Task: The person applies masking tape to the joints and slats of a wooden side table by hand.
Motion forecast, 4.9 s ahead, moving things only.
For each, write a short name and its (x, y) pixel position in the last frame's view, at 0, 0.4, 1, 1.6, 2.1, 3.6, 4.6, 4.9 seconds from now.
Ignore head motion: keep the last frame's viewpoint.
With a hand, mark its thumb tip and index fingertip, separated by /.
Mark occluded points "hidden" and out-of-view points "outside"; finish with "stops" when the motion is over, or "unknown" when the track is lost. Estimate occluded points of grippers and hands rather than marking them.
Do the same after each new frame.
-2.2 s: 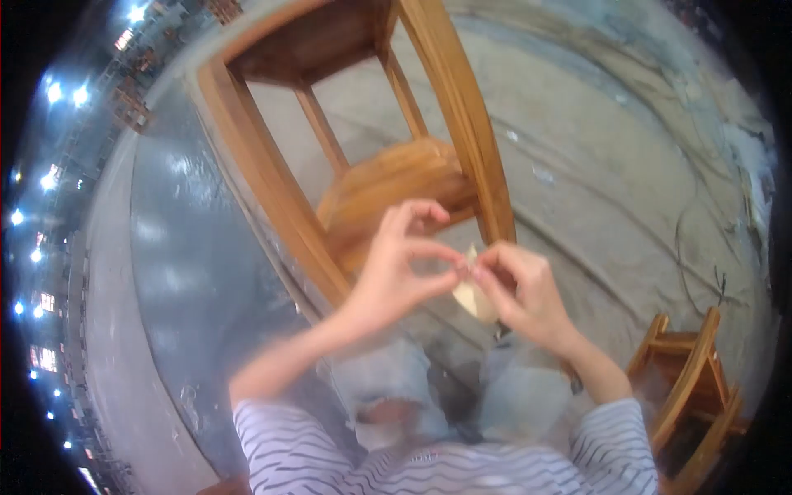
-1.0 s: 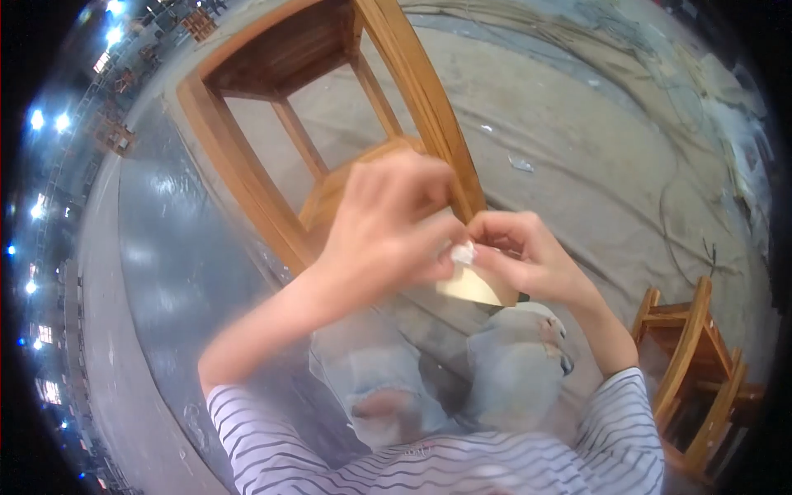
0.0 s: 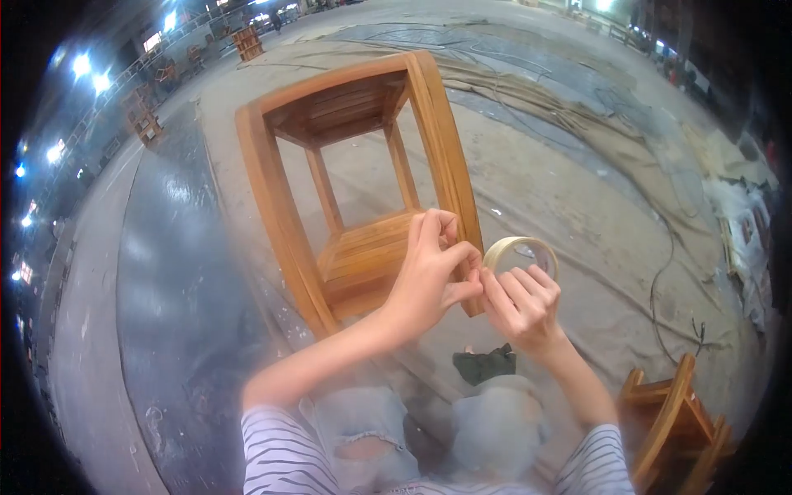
roll of cream masking tape: (520, 265) (517, 256) (493, 302) (521, 272) (518, 274) (479, 342) (483, 397) (491, 334)
left hand: (475, 281)/(469, 266) (472, 268)/(466, 261) (478, 285)/(474, 273) (481, 288)/(475, 279) (475, 293)/(472, 289) (458, 314)/(480, 292) (468, 361)/(493, 358) (472, 317)/(469, 290)
right hand: (490, 282)/(488, 272) (494, 276)/(491, 264) (491, 288)/(496, 281) (494, 288)/(494, 282) (492, 297)/(489, 292) (474, 313)/(468, 311) (484, 373)/(469, 359) (496, 309)/(496, 301)

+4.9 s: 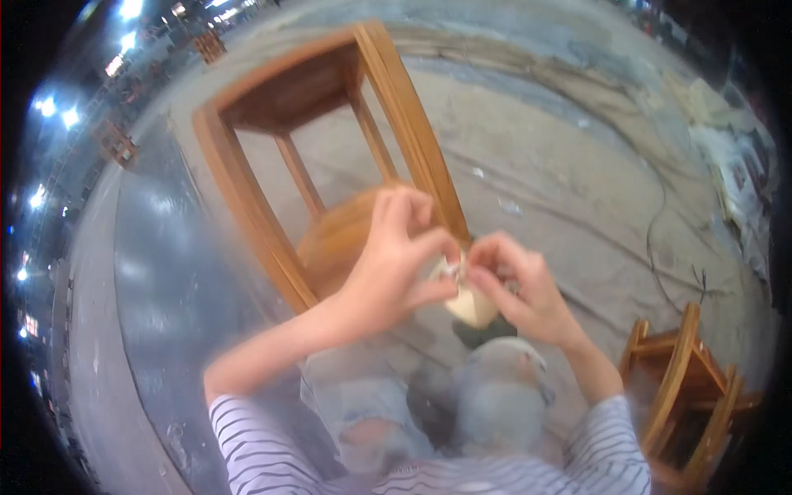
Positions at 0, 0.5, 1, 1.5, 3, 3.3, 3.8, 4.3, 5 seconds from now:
roll of cream masking tape: (471, 299) (483, 306) (473, 302) (480, 317) (523, 250) (468, 141) (407, 176) (353, 305) (371, 335)
slatted wooden side table: (334, 167) (334, 167) (334, 167) (334, 167) (340, 197) (330, 184) (321, 229) (311, 249) (280, 308)
small piece of masking tape: hidden hidden hidden (456, 285) hidden hidden (377, 333) hidden hidden
left hand: (449, 284)/(441, 255) (456, 282)/(453, 267) (462, 272)/(451, 265) (446, 292)/(447, 281) (399, 267)/(380, 231) (397, 275)/(387, 232) (345, 219)/(306, 190) (270, 295)/(251, 285) (213, 416)/(198, 407)
right hand: (474, 272)/(472, 263) (478, 280)/(477, 271) (475, 288)/(473, 277) (464, 299)/(463, 301) (535, 224)/(529, 218) (469, 126)/(463, 120) (375, 189)/(385, 179) (343, 333)/(343, 298) (376, 329)/(366, 312)

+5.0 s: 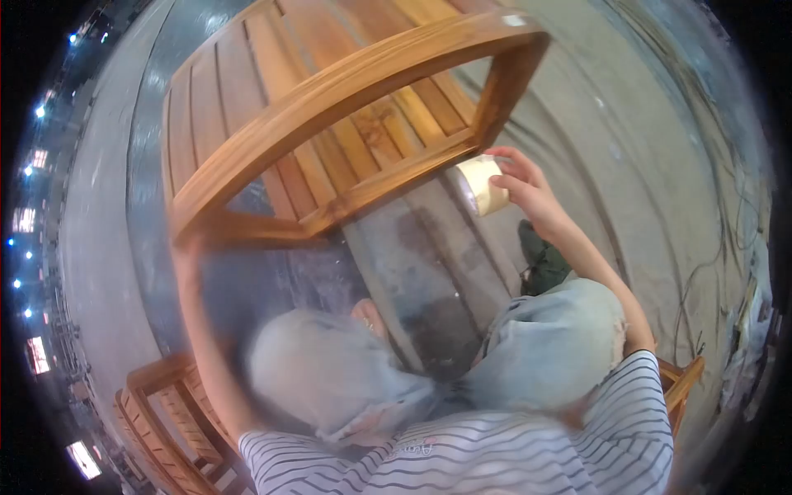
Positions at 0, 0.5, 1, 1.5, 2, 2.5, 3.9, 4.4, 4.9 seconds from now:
roll of cream masking tape: (480, 186) (425, 232) (391, 279) (355, 286) (328, 297) (327, 307) (409, 224) (417, 223) (421, 230)
slatted wooden side table: (340, 118) (315, 143) stops
dark green cloth: (542, 257) (542, 257) (543, 254) (413, 129) (312, 207) (335, 271) (447, 276) (408, 275) (408, 275)
left hand: (198, 233)/(183, 217) (326, 288)/(349, 271) (381, 283)/(381, 271) (347, 288)/(354, 281) (331, 320)/(337, 310) (325, 319)/(331, 308) (433, 295)/(440, 270) (416, 219)/(416, 202) (413, 215)/(408, 210)
right hand: (493, 181)/(485, 155) (445, 229)/(436, 196) (544, 250)/(556, 245) (383, 113)/(389, 96) (310, 229)/(283, 213) (343, 278)/(344, 263) (422, 243)/(426, 173) (432, 236)/(435, 175) (426, 242)/(423, 192)

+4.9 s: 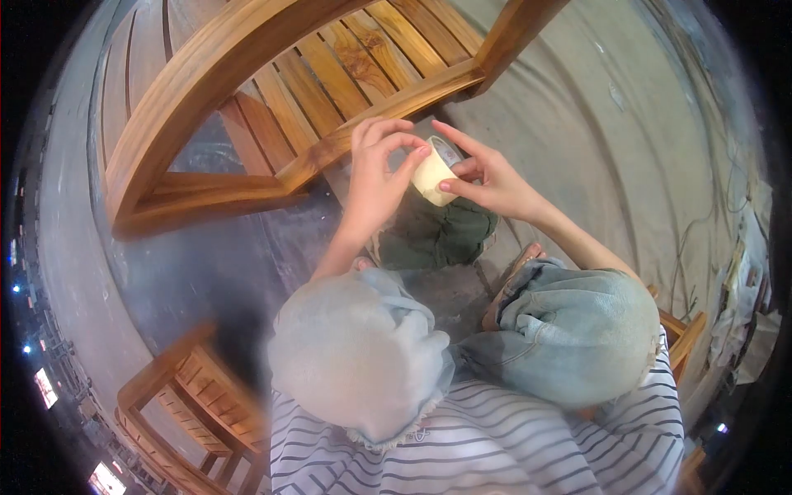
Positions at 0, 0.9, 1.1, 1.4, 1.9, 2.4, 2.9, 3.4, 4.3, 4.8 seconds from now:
roll of cream masking tape: (438, 172) (451, 180) (455, 184) (455, 186) (462, 196) (471, 217) (472, 217) (474, 232) (482, 234) (482, 232)
small piece of masking tape: hidden hidden hidden hidden hidden hidden (448, 177) (365, 66) (367, 49) (367, 49)
left hand: (427, 153)/(419, 148) (427, 163)/(418, 155) (430, 164)/(420, 152) (434, 173)/(426, 163) (441, 180)/(434, 165) (439, 197)/(443, 177) (438, 189)/(431, 174) (362, 71)/(350, 62) (363, 49)/(348, 36) (387, 77)/(359, 53)
right hand: (445, 187)/(436, 126) (447, 164)/(446, 157) (448, 164)/(448, 165) (445, 167)/(444, 168) (445, 168)/(443, 171) (450, 190)/(448, 194) (450, 193)/(448, 197) (452, 223)/(450, 226) (461, 224)/(457, 225) (461, 217)/(456, 219)

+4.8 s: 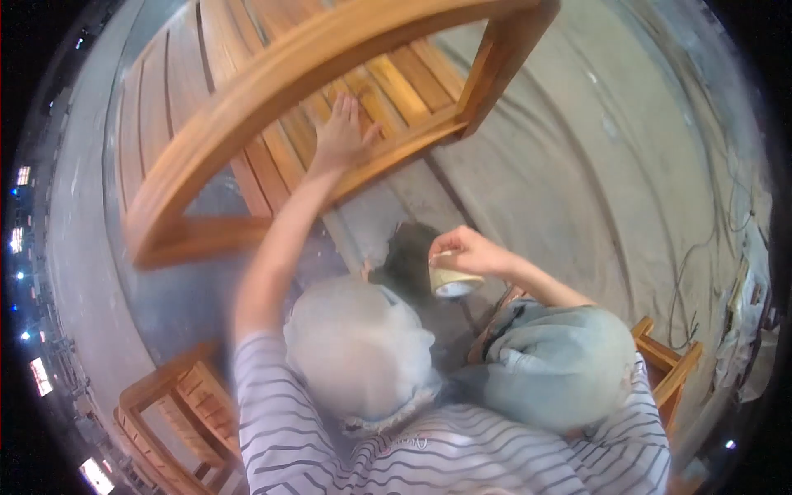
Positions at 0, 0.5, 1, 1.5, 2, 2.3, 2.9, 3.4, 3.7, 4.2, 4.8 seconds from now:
roll of cream masking tape: (455, 276) (605, 106) outside hidden hidden hidden (531, 1) hidden hidden hidden (686, 472)
slatted wooden side table: (309, 105) (306, 38) (300, 48) (301, 59) (259, 61) (203, 19) (313, 32) hidden hidden hidden hidden
left hand: (375, 125)/(350, 101) (39, 235)/(76, 135) (83, 152)/(103, 148) (110, 131)/(142, 131) (120, 237)/(142, 229) (76, 212)/(111, 213) (150, 138)/(182, 198) unknown
right hand: (434, 263)/(432, 264) (612, 76)/(602, 81) outside outside outside outside outside/(512, 6) unknown

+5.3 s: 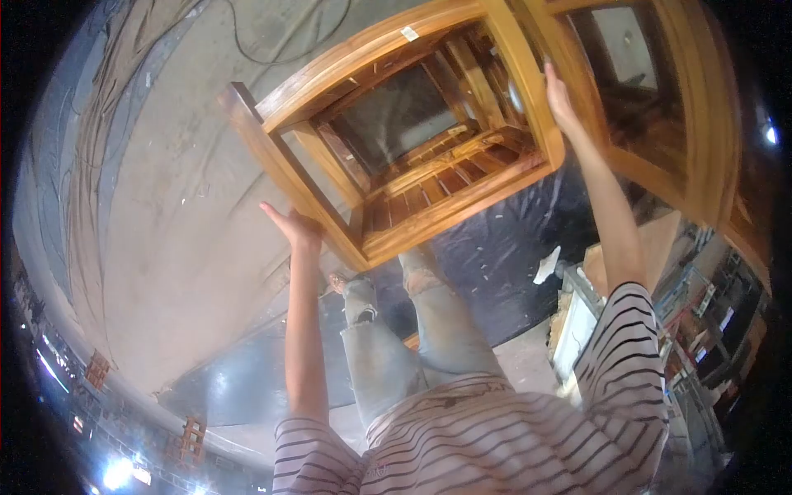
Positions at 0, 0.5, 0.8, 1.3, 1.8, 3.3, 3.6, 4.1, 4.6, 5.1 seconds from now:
roll of cream masking tape: (519, 94) (542, 76) (543, 77) (542, 87) (570, 155) (515, 442) (576, 385) (604, 329) (610, 333) (601, 321)
slatted wooden side table: (398, 134) (405, 131) (399, 134) (396, 139) (393, 127) (409, 109) stops
left hand: (259, 205)/(304, 190) (326, 313)/(342, 312) (324, 273)/(319, 266) (324, 218)/(317, 216) (344, 220)/(328, 217) (509, 448)/(510, 429) (573, 377)/(571, 359) (603, 322)/(606, 310) (608, 327)/(615, 313) (599, 306)/(601, 289)
right hand: (546, 63)/(536, 73) (545, 74)/(538, 65) (540, 74)/(533, 68) (545, 86)/(537, 69) (590, 163)/(597, 128) (519, 436)/(519, 422) (586, 379)/(584, 365) (604, 312)/(601, 305) (607, 314)/(600, 306) (599, 306)/(592, 297)

